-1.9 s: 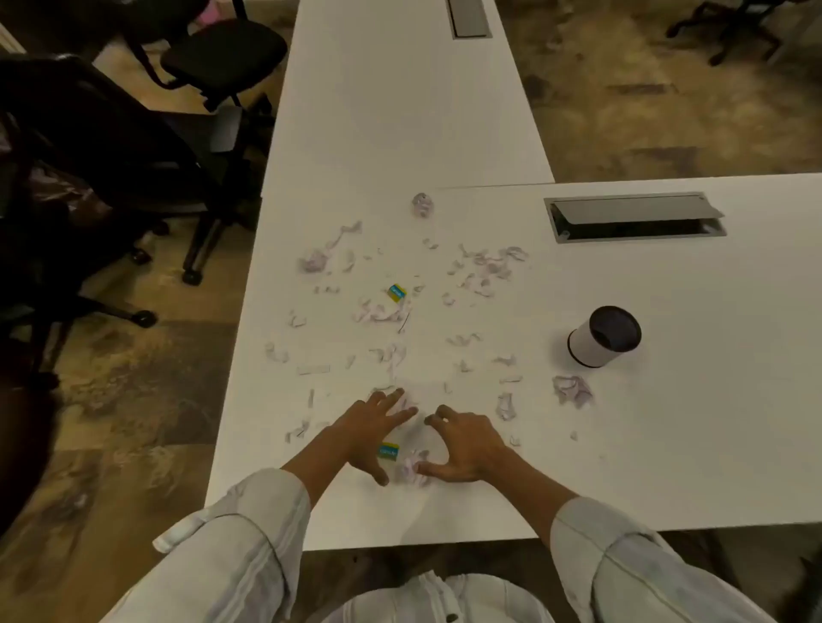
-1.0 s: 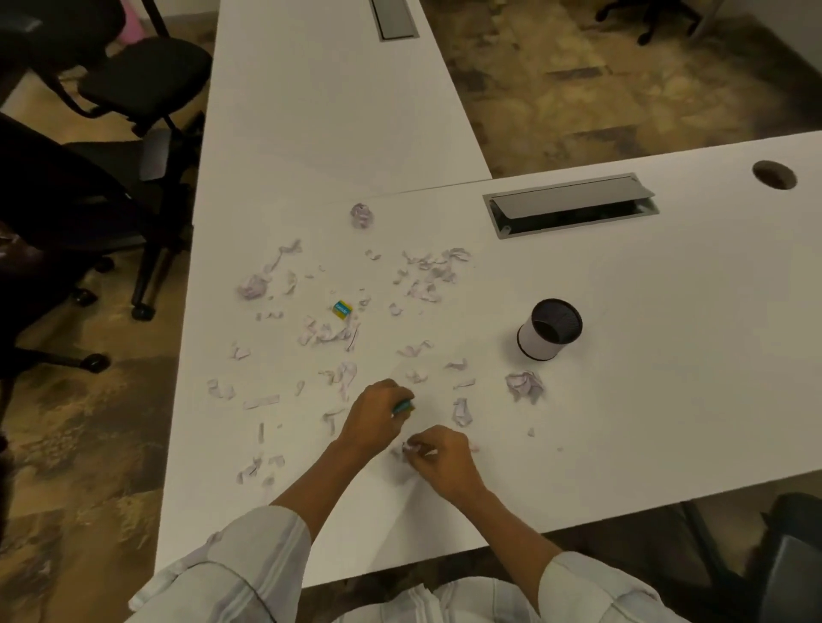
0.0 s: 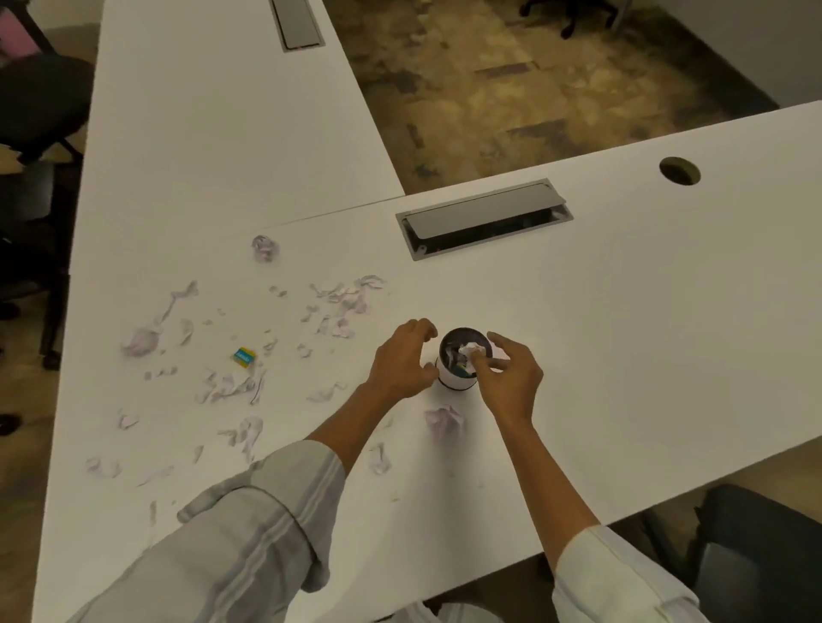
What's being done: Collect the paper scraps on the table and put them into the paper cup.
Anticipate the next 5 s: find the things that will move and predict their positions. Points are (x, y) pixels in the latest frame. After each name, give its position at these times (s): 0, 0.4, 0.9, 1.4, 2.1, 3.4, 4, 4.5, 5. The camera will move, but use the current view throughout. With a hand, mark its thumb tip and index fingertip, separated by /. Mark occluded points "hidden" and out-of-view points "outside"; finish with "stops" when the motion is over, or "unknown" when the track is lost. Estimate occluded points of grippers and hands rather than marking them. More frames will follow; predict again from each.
small blue, green and yellow wrapper: (244, 357) (244, 357) (244, 357) (244, 357) (244, 357) (264, 396) (464, 345) (470, 355) hidden
crumpled paper piece: (444, 420) (444, 420) (429, 409) hidden hidden hidden hidden hidden hidden
small handful of paper scraps: (379, 457) (378, 450) (376, 419) (466, 356) hidden hidden hidden hidden hidden
small handful of paper scraps: (245, 434) (245, 434) (245, 434) (245, 434) (243, 432) (206, 442) (446, 347) (453, 351) hidden
left hand: (434, 367)/(433, 337) (390, 467)/(375, 412) (366, 434)/(370, 438) (456, 349)/(455, 341) (253, 456)/(232, 418) (200, 446)/(206, 440) (437, 352)/(441, 352) (442, 361)/(428, 331) (267, 356)/(225, 311)
right hand: (474, 349)/(489, 335) (447, 430)/(457, 407) (419, 415)/(423, 392) (486, 358)/(516, 337) (332, 442)/(338, 419) (253, 399)/(247, 393) (467, 335)/(461, 325) (474, 342)/(469, 330) (336, 314)/(359, 271)

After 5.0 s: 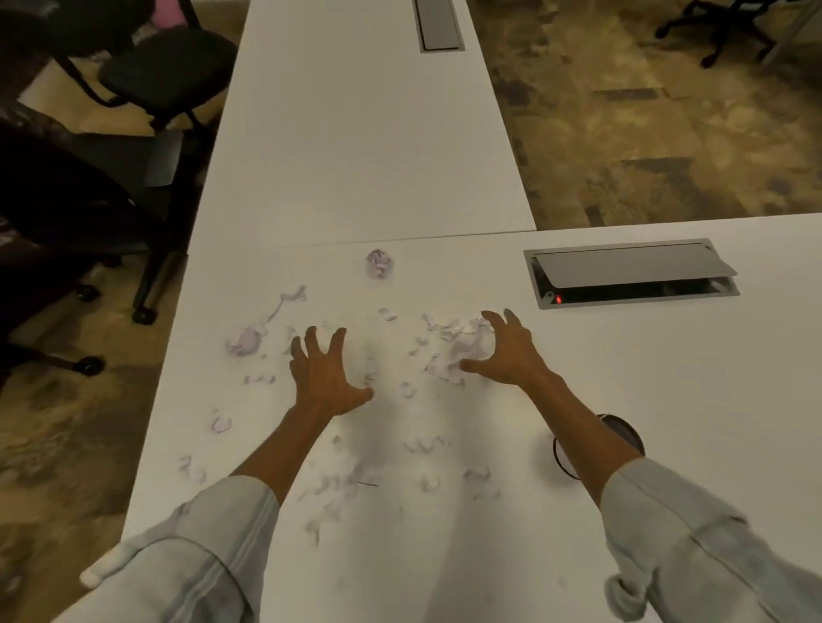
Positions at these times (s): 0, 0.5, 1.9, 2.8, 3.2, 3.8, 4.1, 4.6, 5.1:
crumpled paper wad: (245, 342) hidden (602, 449) hidden hidden hidden hidden hidden hidden
bunch of torn paper scraps: (462, 340) (435, 343) (666, 449) (632, 455) (593, 437) (605, 450) (605, 450) (605, 450) hidden
left hand: (373, 391)/(338, 331) (263, 386)/(257, 317) (628, 477)/(602, 432) (624, 498)/(624, 441) (600, 489)/(600, 434) (557, 446)/(552, 395) (526, 439)/(552, 406) (544, 409)/(548, 414) (612, 462)/(614, 444)
right hand: (458, 362)/(486, 315) (412, 354)/(433, 321) (652, 446)/(646, 436) (655, 467)/(645, 446) (604, 455)/(597, 451) (702, 449)/(711, 444) (647, 442)/(644, 428) (643, 444)/(645, 443) (667, 500)/(678, 483)

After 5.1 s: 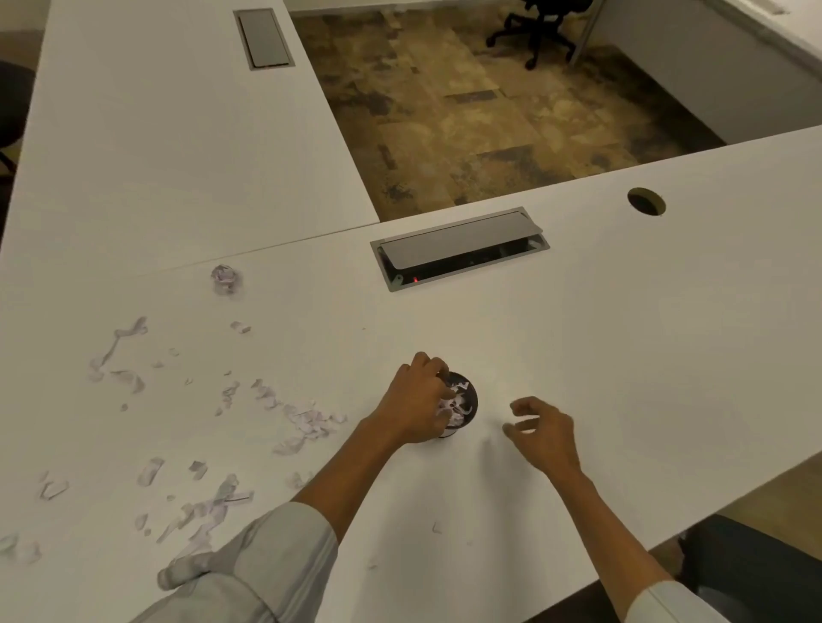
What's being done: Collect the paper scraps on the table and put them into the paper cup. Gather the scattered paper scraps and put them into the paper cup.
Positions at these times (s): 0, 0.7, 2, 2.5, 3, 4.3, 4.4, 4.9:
handful of paper strips: (212, 507) (212, 507) (234, 510) (287, 472) (436, 396) hidden hidden hidden
handful of paper bits: (310, 424) (310, 424) (301, 465) (342, 446) (461, 396) hidden hidden hidden
left hand: (448, 407)/(452, 392) (385, 467)/(383, 411) (225, 547)/(227, 498) (280, 474)/(290, 466) (436, 398)/(438, 385) (161, 386)/(112, 327) (142, 385)/(96, 321) (160, 381)/(139, 317)
right hand: (505, 428)/(511, 411) (492, 459)/(483, 451) (296, 498)/(284, 465) (340, 444)/(339, 447) (460, 402)/(447, 380) (243, 323)/(252, 280) (230, 325)/(235, 273) (184, 328)/(199, 286)

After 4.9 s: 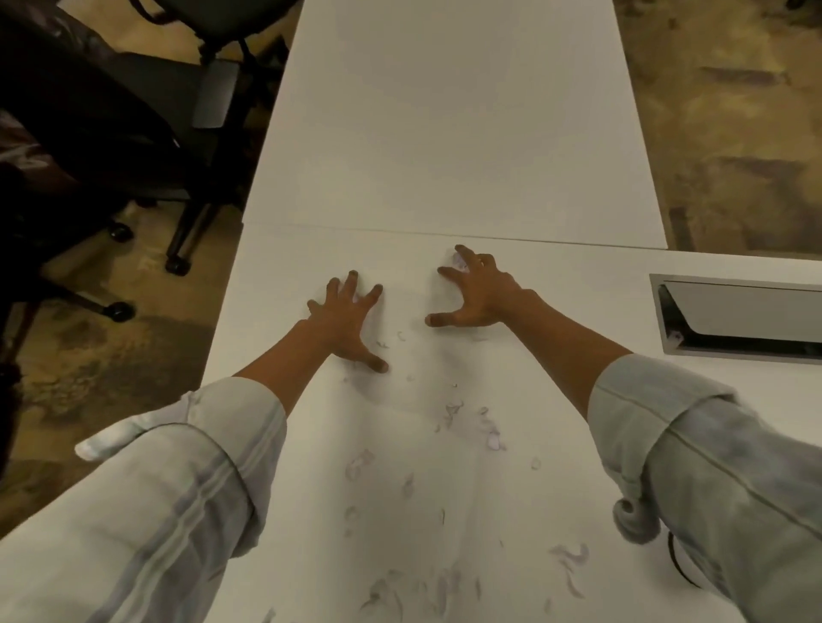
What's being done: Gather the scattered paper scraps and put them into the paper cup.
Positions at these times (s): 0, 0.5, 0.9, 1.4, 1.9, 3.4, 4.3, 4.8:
round crumpled paper ball: (460, 263) (462, 357) (554, 414) (731, 524) (816, 583) hidden hidden hidden
left hand: (387, 369)/(377, 283) (396, 405)/(391, 364) (392, 442)/(397, 448) (619, 528)/(644, 537) (799, 584)/(789, 564) outside/(475, 552) outside (318, 599)/(275, 543)
right hand: (428, 319)/(442, 267) (443, 417)/(443, 361) (500, 437)/(481, 429) (736, 543)/(740, 536) outside outside (499, 613)/(517, 566) outside/(454, 556)

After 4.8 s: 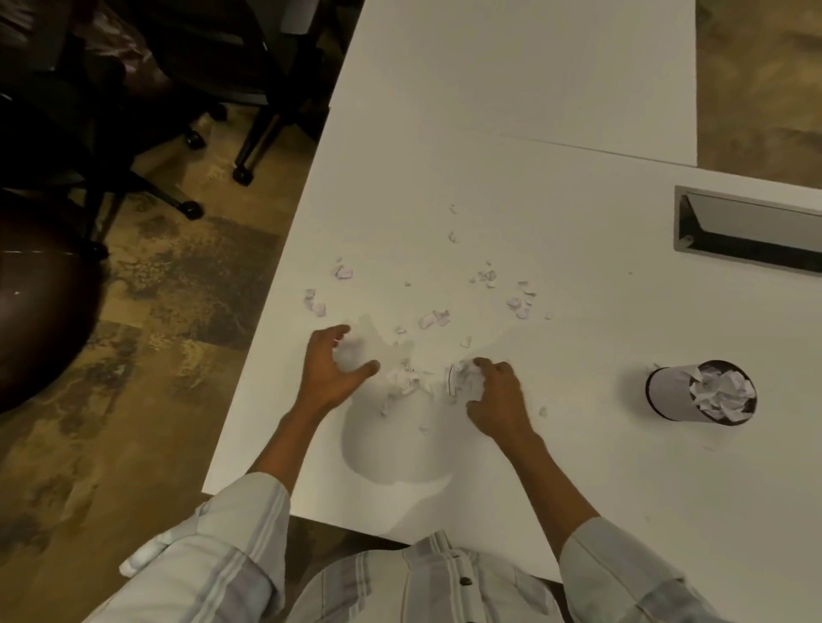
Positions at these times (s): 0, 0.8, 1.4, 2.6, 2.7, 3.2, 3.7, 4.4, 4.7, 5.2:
pile of small paper scraps: (434, 380) (434, 366) (434, 366) (434, 366) (434, 366) (431, 367) (417, 372) (465, 378) (477, 393) (469, 398)
left hand: (377, 363)/(348, 328) (402, 314)/(368, 285) (406, 272)/(371, 240) (381, 338)/(344, 308) (359, 351)/(316, 331) (422, 391)/(374, 361) (432, 390)/(393, 331) (470, 367)/(434, 313) (528, 359)/(504, 305) (503, 373)/(485, 320)
right hand: (473, 408)/(476, 364) (446, 327)/(474, 301) (433, 275)/(457, 231) (473, 277)/(486, 251) (477, 282)/(490, 265) (442, 304)/(453, 274) (429, 347)/(439, 309) (490, 370)/(519, 335) (472, 405)/(501, 365) (458, 402)/(504, 391)

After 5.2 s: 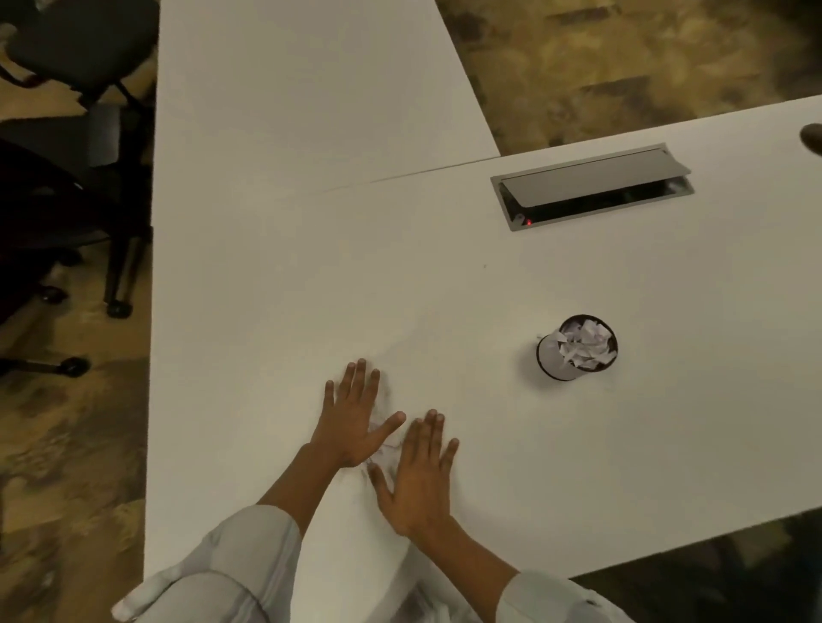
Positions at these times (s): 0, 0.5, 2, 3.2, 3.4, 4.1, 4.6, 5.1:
pile of small paper scraps: (385, 450) (365, 441) hidden (348, 446) (347, 443) (355, 455) (370, 445) (517, 366)
left hand: (400, 414)/(372, 368) (344, 431)/(310, 389) (507, 338)/(509, 341) (338, 514)/(285, 425) (359, 515)/(296, 430) (345, 480)/(349, 459) (345, 447)/(356, 450) (482, 358)/(489, 361)
right hand: (374, 461)/(419, 425) (550, 476)/(607, 465) (481, 445)/(497, 413) (378, 474)/(382, 408) (365, 457)/(369, 384) (385, 463)/(361, 451) (390, 432)/(381, 427) (539, 363)/(536, 353)

